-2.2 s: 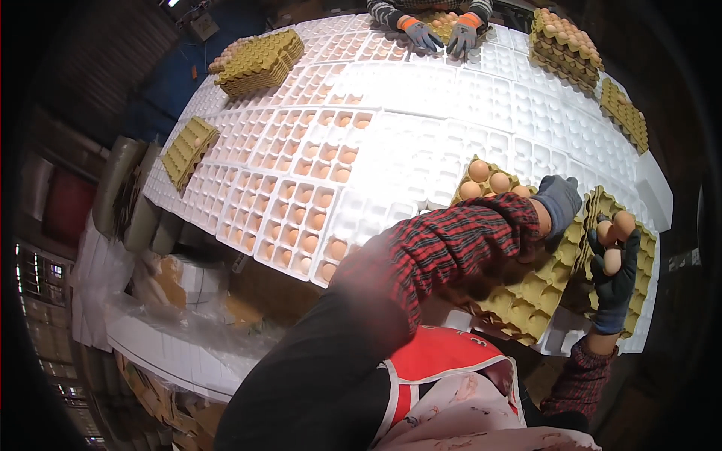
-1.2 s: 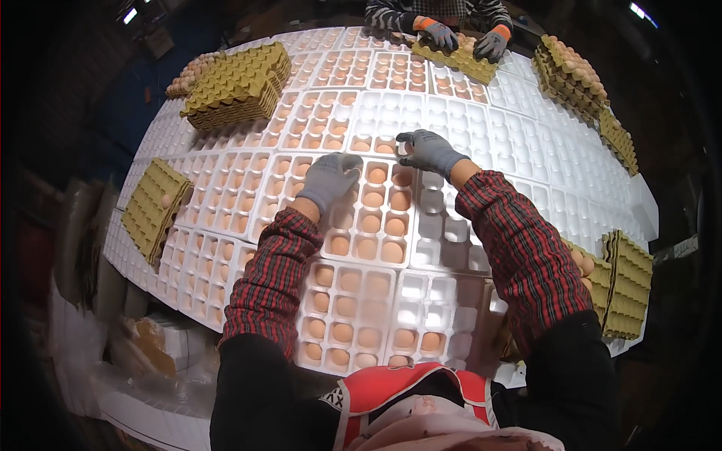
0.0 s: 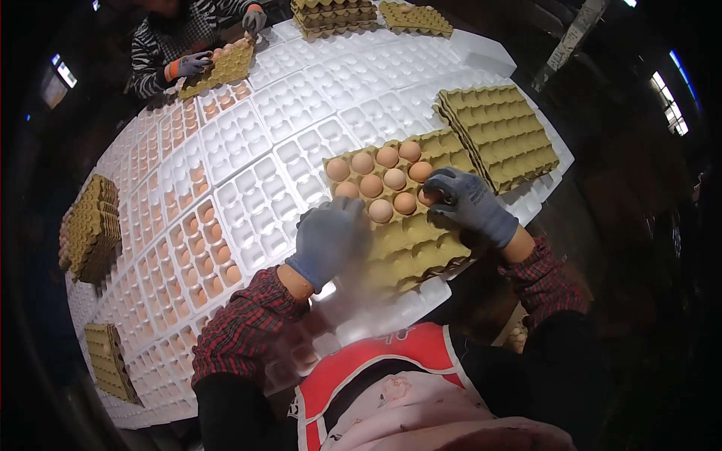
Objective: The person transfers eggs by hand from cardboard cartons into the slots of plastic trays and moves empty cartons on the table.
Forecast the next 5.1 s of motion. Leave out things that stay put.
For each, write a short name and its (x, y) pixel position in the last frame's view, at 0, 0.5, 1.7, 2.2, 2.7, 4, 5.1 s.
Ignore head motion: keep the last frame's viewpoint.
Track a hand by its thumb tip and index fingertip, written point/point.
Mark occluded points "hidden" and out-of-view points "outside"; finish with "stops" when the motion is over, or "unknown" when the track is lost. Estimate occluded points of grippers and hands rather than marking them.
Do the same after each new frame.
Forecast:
handful of brown eggs: (429, 192) (416, 167) (356, 138) (237, 139) (255, 134) hidden hidden
handful of brown eggs: (347, 196) (366, 187) (179, 190) (214, 151) hidden hidden hidden
handful of brown eggs: hidden hidden hidden hidden (345, 171) (352, 163) (223, 198)
handful of brown eggs: hidden hidden hidden hidden (383, 165) (380, 156) (241, 158)
left hand: (359, 235)/(355, 209) (375, 221)/(374, 198) (184, 192)/(172, 188) (224, 149)/(223, 144) (240, 150)/(231, 139) (352, 165)/(344, 148) (229, 195)/(226, 186)
right hand: (436, 203)/(433, 183) (425, 173)/(417, 154) (346, 134)/(341, 131) (245, 151)/(251, 136) (295, 117)/(298, 101) (388, 159)/(379, 139) (243, 169)/(239, 159)

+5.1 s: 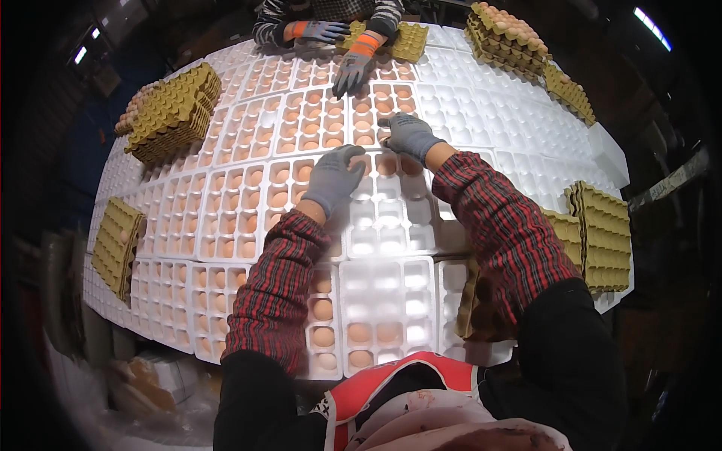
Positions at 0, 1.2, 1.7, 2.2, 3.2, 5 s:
yellow cardboard egg carton: (496, 293) (613, 225) (582, 221) (598, 234) stops
handful of brown eggs: hidden hidden (533, 322) (522, 317) (530, 261) (408, 293)
handful of brown eggs: hidden hidden (555, 321) (545, 322) (555, 278) hidden
left hand: (363, 164)/(361, 153) (533, 311)/(538, 279) (522, 342)/(533, 322) (526, 336)/(535, 317) (531, 280)/(535, 265) (436, 356)/(449, 336)
right hand: (385, 147)/(382, 135) (639, 267)/(648, 249) (625, 247)/(625, 231) (537, 332)/(542, 314) (548, 289)/(555, 268) (533, 318)/(543, 299)

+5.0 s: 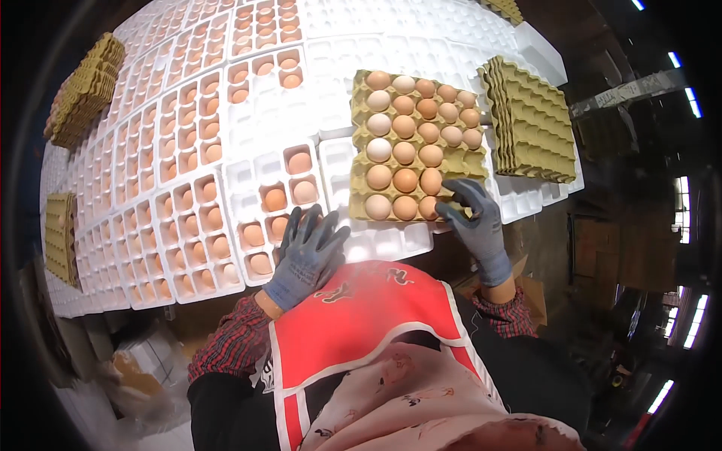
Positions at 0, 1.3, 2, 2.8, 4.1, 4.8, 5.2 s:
yellow cardboard carton with a few eggs: (60, 238) (60, 238) (60, 238) (60, 238) (60, 238) (67, 243) (122, 190)
handful of brown eggs: (387, 197) (372, 179) (256, 215) (222, 238) hidden (262, 138) hidden
handful of brown eggs: (430, 194) (478, 156) (380, 148) (236, 171) hidden hidden hidden
pale egg: hidden hidden hidden hidden (341, 161) (342, 163) (191, 138)
left hand: (341, 252)/(348, 227) (366, 215)/(379, 187) (271, 225)/(259, 192) (232, 244)/(218, 209) (304, 131)/(300, 109) (89, 257)/(77, 251) (181, 245)/(170, 224)
right hand: (446, 198)/(455, 176) (457, 166)/(449, 141) (390, 160)/(369, 130) (238, 180)/(227, 171) (350, 163)/(340, 143) (348, 164)/(343, 148) (201, 150)/(197, 121)

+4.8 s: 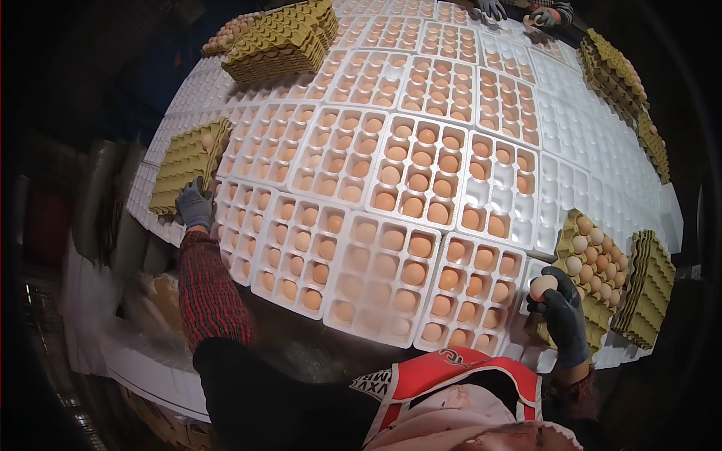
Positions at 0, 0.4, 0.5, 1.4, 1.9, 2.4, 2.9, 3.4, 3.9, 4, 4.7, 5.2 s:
yellow cardboard carton with a few eggs: (190, 167) (330, 186) (341, 191) stops
pale egg: (543, 288) (457, 201) (437, 174) stops
handful of brown eggs: hidden hidden hidden (582, 291) (603, 270) (611, 244) (619, 250) (487, 189) (503, 196) (506, 197) (531, 209) hidden
handful of brown eggs: hidden hidden hidden (616, 292) (635, 281) (634, 265) (614, 258) (519, 221) hidden hidden hidden hidden
handful of pale and brown eggs: hidden hidden hidden hidden hidden hidden hidden hidden hidden (564, 292) (567, 282) (574, 257)
handful of brown eggs: hidden hidden hidden hidden hidden hidden hidden hidden hidden hidden (592, 279) (607, 264)
left hand: (207, 195)/(196, 181) (353, 269)/(355, 245) (370, 273)/(373, 249) (576, 324)/(588, 305) (605, 278)/(606, 258) (613, 250)/(611, 229) (608, 252)/(606, 228) (478, 192)/(479, 174) (502, 160)/(495, 138) (499, 164)/(492, 141) (559, 287)/(564, 272) (562, 268)/(573, 245)
right hand: (548, 291)/(543, 272) (455, 216)/(458, 183) (433, 188)/(440, 159) (600, 327)/(613, 310) (638, 277)/(633, 263) (635, 263)/(635, 247) (611, 261)/(616, 253) (525, 234)/(517, 214) (537, 230)/(540, 209) (578, 232)/(580, 208) (596, 287)/(601, 274) (600, 271)/(607, 251)

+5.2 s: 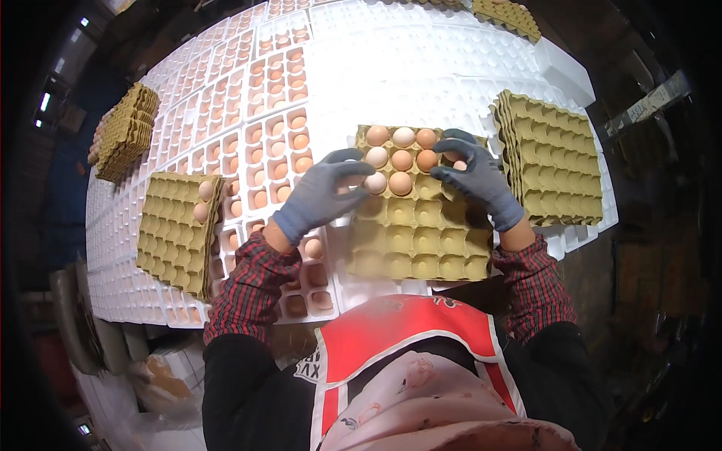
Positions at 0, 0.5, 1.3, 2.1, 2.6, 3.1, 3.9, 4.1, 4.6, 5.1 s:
handful of pale and brown eggs: (368, 183) (328, 147) (334, 79) (325, 84) (325, 84) (325, 84) (325, 84) (325, 84) (325, 84) hidden
handful of brown eggs: (451, 162) (436, 136) (376, 83) (360, 78) (360, 78) (360, 78) (360, 78) (360, 78) (360, 78) hidden
handful of pale and brown eggs: hidden (377, 149) (377, 149) (377, 145) (390, 149) (380, 139) (323, 111) (321, 111) hidden hidden
handful of pale and brown eggs: hidden (399, 186) (399, 186) (402, 184) (445, 132) (404, 147) (372, 106) (373, 112) stops
left hand: (362, 199)/(366, 171) (341, 158)/(339, 127) (345, 65)/(345, 57) (373, 169)/(376, 143) (393, 151)/(397, 136) (376, 141)/(372, 127) (334, 123)/(331, 109) (337, 125)/(341, 114) (359, 120)/(364, 101) (349, 189)/(343, 159)
right hand: (436, 176)/(437, 150) (431, 139)/(425, 122) (371, 62)/(379, 51) (404, 193)/(410, 167) (442, 141)/(441, 118) (409, 156)/(414, 136) (370, 110)/(370, 98) (362, 113)/(368, 109) (420, 142)/(424, 122) (447, 220)/(472, 198)

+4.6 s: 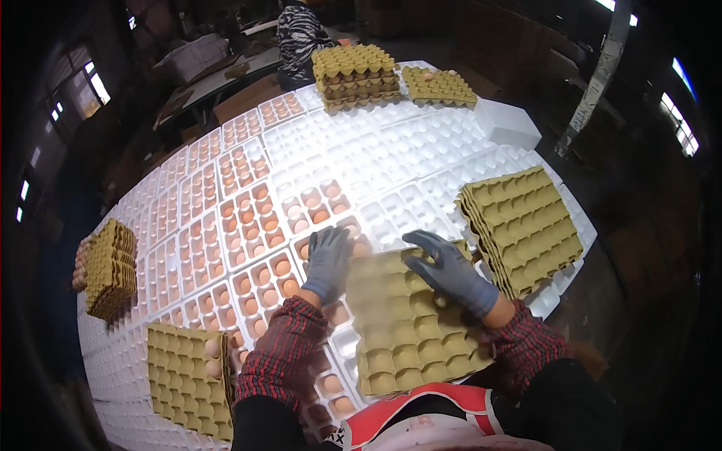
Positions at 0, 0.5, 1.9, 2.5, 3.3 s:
yellow cardboard egg carton: (415, 318) (399, 307) (491, 221) (493, 222) (506, 208)
left hand: (340, 247)/(341, 227) (350, 319)/(336, 290) (477, 163)/(485, 157) (484, 172)/(487, 154) (496, 259)/(483, 247)
right hand: (407, 261)/(405, 239) (448, 316)/(464, 287) (524, 267)/(518, 277) (579, 227)/(578, 223) (576, 234)/(566, 226)

